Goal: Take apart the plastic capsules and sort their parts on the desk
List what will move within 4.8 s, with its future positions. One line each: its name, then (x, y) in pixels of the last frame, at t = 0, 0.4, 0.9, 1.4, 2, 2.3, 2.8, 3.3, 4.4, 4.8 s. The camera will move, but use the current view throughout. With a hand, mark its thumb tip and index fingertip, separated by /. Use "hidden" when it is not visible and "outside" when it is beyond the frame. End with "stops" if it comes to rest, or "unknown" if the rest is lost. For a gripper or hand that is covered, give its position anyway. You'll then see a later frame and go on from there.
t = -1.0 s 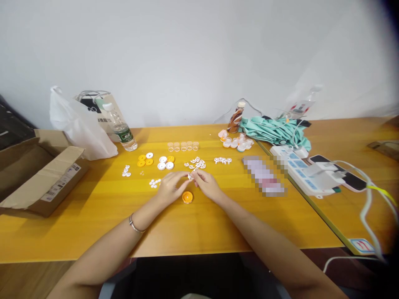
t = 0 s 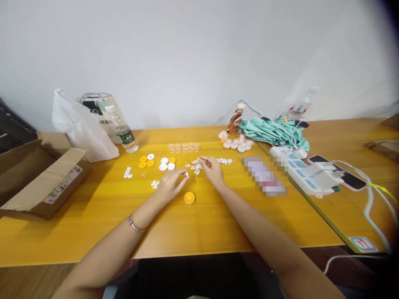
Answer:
orange round cap: (190, 198) (190, 198) (190, 198) (190, 198) (190, 198) (189, 198) (190, 191) (162, 158) (164, 159) (165, 160)
small white plastic core: (187, 174) (189, 174) (231, 162) (235, 164) hidden hidden hidden hidden hidden hidden
left hand: (187, 178)/(187, 173) (187, 179)/(189, 173) (188, 181)/(190, 173) (189, 182)/(192, 175) (189, 184)/(191, 182) (192, 206)/(189, 197) (195, 197)/(190, 193) (164, 160)/(160, 152) (165, 161)/(164, 155) (191, 194)/(194, 194)
right hand: (199, 160)/(198, 159) (188, 177)/(187, 175) (230, 158)/(229, 157) (235, 162)/(234, 161) (201, 184)/(202, 179) (196, 212)/(192, 194) (193, 200)/(193, 192) stops

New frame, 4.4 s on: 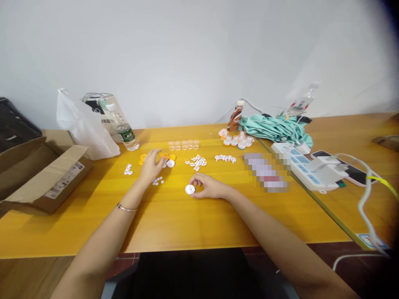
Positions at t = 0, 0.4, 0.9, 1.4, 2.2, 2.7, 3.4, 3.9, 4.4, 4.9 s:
tiny white plastic insert: hidden hidden hidden (188, 188) (160, 176) (160, 177) hidden hidden hidden hidden
tiny white plastic insert: hidden hidden hidden hidden hidden hidden (192, 189) (186, 183) (180, 178) (161, 179)
left hand: (164, 157)/(164, 151) (190, 189)/(193, 189) (187, 188)/(189, 189) (189, 188)/(190, 189) (158, 174)/(159, 176) (161, 178)/(158, 179) (193, 189)/(193, 190) (193, 190)/(193, 189) (180, 178)/(180, 180) (157, 180)/(158, 181)

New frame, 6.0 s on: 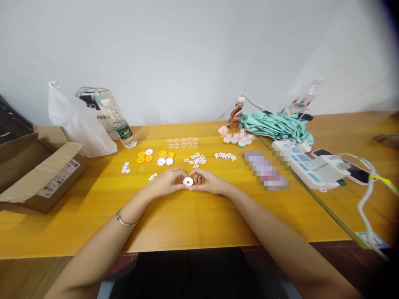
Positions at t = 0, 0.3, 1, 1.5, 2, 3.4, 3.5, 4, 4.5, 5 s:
white disc with centre hole: (188, 181) (177, 166) (133, 151) (141, 153) stops
small white button-shaped piece: hidden (189, 187) (189, 187) (189, 187) (189, 187) (175, 166) (165, 160) (130, 161) (129, 166) hidden
clear capsule cover: hidden hidden hidden hidden hidden (245, 137) (243, 136) (221, 145) (194, 183) (194, 181)
white round capsule base: hidden hidden hidden hidden hidden (244, 140) (242, 139) (219, 148) (194, 186) (194, 185)
left hand: (189, 187)/(188, 181) (177, 170)/(176, 167) (136, 153)/(131, 154) (144, 155)/(140, 154) (171, 163)/(172, 160) (174, 167)/(173, 168) (167, 160)/(166, 162) (131, 161)/(132, 162) (129, 166)/(129, 167) (183, 176)/(185, 168)
right hand: (190, 189)/(189, 180) (190, 188)/(190, 177) (189, 188)/(190, 180) (192, 193)/(190, 180) (192, 192)/(191, 182) (237, 142)/(246, 136) (237, 142)/(245, 136) (220, 147)/(224, 137) (192, 191)/(193, 169) (192, 193)/(195, 184)

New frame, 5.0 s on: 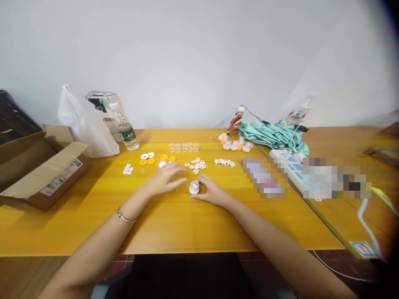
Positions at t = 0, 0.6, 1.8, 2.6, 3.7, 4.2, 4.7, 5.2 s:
left hand: (185, 179)/(187, 172) (191, 190)/(197, 179) (192, 191)/(197, 183) (195, 192)/(197, 171) (197, 198)/(198, 174) (196, 196)/(196, 175) (198, 196)/(194, 182) (196, 193)/(200, 181)

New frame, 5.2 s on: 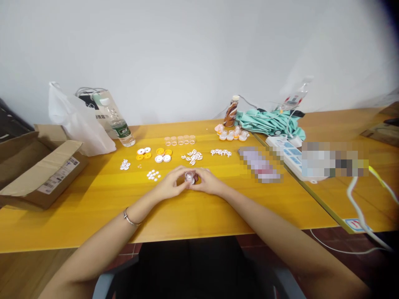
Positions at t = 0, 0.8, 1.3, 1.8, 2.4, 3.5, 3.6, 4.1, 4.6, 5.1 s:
clear capsule cover: (190, 176) (185, 166) (202, 154) (200, 139) stops
left hand: (192, 183)/(196, 171) (185, 172)/(184, 156) (193, 190)/(191, 164) (192, 186)/(192, 177) (191, 185)/(192, 178) (192, 186)/(193, 182) (192, 190)/(195, 182) (188, 179)/(192, 166) (190, 180)/(193, 175) (190, 180)/(192, 172)
right hand: (188, 186)/(192, 179) (188, 185)/(191, 169) (198, 156)/(199, 150) (199, 140)/(201, 136) (192, 173)/(197, 176) (188, 179)/(189, 179) (190, 176)/(191, 174) (190, 176)/(192, 184) (191, 179)/(192, 185) (191, 177)/(192, 181)

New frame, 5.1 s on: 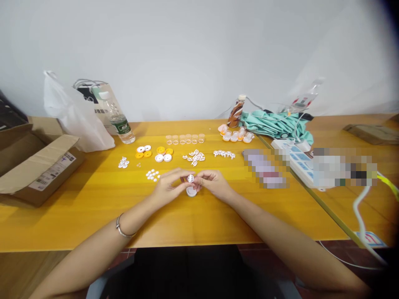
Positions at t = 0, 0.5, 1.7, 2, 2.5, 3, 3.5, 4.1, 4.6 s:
small white plastic core: (191, 178) (191, 178) (190, 175) (191, 177) (183, 169) (185, 170) (185, 171) (189, 171) (189, 172)
small white plastic ring: hidden (193, 178) (195, 175) (196, 174) (206, 161) (204, 159) hidden hidden hidden
left hand: (191, 183)/(193, 174) (189, 183)/(195, 172) (189, 180)/(192, 172) (191, 181)/(194, 175) (183, 174)/(185, 167) (186, 176)/(187, 168) (186, 176)/(190, 168) (187, 174)/(187, 171) (189, 178)/(190, 171)
right hand: (193, 180)/(194, 184) (192, 178)/(189, 176) (195, 175)/(194, 172) (192, 175)/(196, 176) (206, 160)/(208, 160) (202, 160)/(204, 158) (202, 162)/(202, 162) (192, 176)/(189, 175) (193, 176)/(188, 175)

